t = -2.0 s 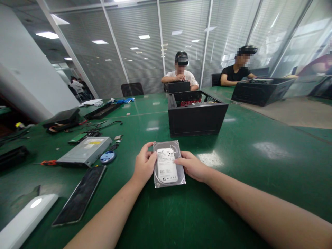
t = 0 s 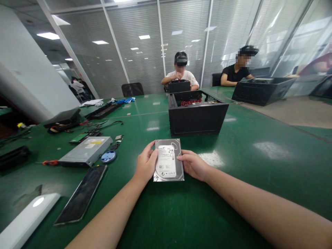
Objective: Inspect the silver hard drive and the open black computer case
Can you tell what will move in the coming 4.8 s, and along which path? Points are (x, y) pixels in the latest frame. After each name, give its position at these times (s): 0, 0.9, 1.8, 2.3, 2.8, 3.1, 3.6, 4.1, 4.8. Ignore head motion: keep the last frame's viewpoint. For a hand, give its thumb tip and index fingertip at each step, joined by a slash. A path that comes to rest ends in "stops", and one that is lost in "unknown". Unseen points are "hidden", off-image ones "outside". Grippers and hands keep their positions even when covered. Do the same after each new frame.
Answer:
silver hard drive: (168, 160) (169, 151) stops
left hand: (157, 150)/(157, 143) (176, 168)/(158, 139) (170, 172)/(163, 140) (170, 170)/(171, 144) (170, 169)/(174, 146) (170, 169)/(166, 141) (172, 169)/(170, 144) (173, 169)/(173, 147) (173, 169)/(167, 144)
right hand: (177, 159)/(172, 153) (178, 163)/(170, 156) (177, 163)/(172, 160) (177, 158)/(172, 158) (177, 157)/(173, 157) (177, 157)/(172, 158) (176, 156)/(171, 157) stops

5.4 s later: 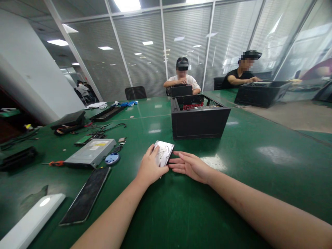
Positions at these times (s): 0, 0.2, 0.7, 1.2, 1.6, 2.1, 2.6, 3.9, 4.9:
silver hard drive: (161, 156) (153, 154) (144, 152) stops
left hand: (166, 166)/(159, 147) (159, 162)/(151, 146) (151, 156)/(144, 146) (150, 156)/(143, 145) (150, 155)/(143, 145) (150, 154)/(144, 146) (152, 157)/(146, 145) (155, 157)/(154, 148) (153, 155)/(152, 148)
right hand: (178, 154)/(174, 153) (179, 154)/(174, 152) (179, 154)/(174, 153) (179, 155)/(173, 154) (178, 155)/(172, 155) (178, 155)/(172, 155) (178, 155)/(172, 157) (179, 154)/(173, 156) (186, 118)/(193, 113)

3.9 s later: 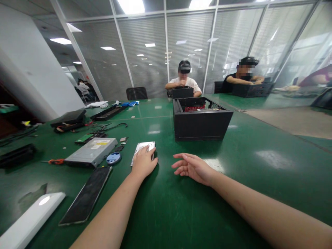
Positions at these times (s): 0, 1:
right hand: (182, 155)/(175, 157) (189, 120)/(195, 115)

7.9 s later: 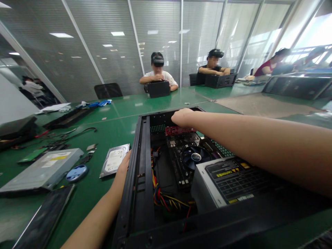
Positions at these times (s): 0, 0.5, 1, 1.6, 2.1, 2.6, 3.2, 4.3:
silver hard drive: (115, 160) (115, 160) (115, 160) (115, 160) (115, 161) (121, 158) (148, 162) (150, 161)
open black computer case: (200, 181) (199, 180) (181, 203) (176, 126) (175, 115) (178, 115) stops
right hand: (181, 128)/(176, 123) (177, 126)/(176, 121) outside/(180, 190) (180, 137)/(177, 118) (175, 122)/(175, 106) (150, 161)/(152, 154) (154, 157)/(151, 150) (158, 152)/(154, 149)

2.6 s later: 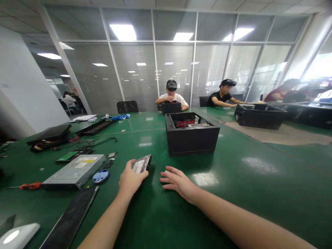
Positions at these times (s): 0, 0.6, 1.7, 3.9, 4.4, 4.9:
silver hard drive: (141, 167) (166, 173) (167, 172) (192, 176) stops
left hand: (146, 172)/(136, 162) (160, 171)/(150, 160) (156, 169)/(153, 159) (180, 197)/(183, 174) (180, 197)/(180, 172) (180, 196)/(179, 172)
right hand: (168, 172)/(167, 167) (172, 169)/(168, 163) (176, 165)/(171, 162) unknown

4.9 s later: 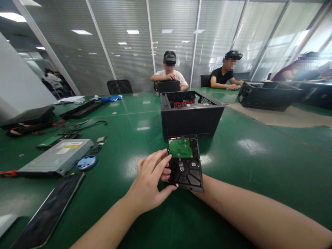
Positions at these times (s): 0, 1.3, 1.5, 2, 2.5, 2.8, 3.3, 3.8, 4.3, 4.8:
silver hard drive: (185, 163) (184, 162) (184, 162) (183, 162) (183, 162) (183, 162) (181, 163) (175, 167) (167, 162) (166, 165)
left hand: (171, 183)/(171, 158) (170, 182)/(166, 152) (171, 183)/(166, 152) (170, 183)/(157, 146) (170, 183)/(159, 148) (170, 183)/(161, 149) (171, 182)/(166, 151) (174, 188)/(182, 167) (174, 185)/(169, 155) (177, 193)/(163, 150)
right hand: (164, 154)/(162, 168) (166, 155)/(167, 163) (165, 154)/(166, 161) (170, 154)/(159, 155) stops

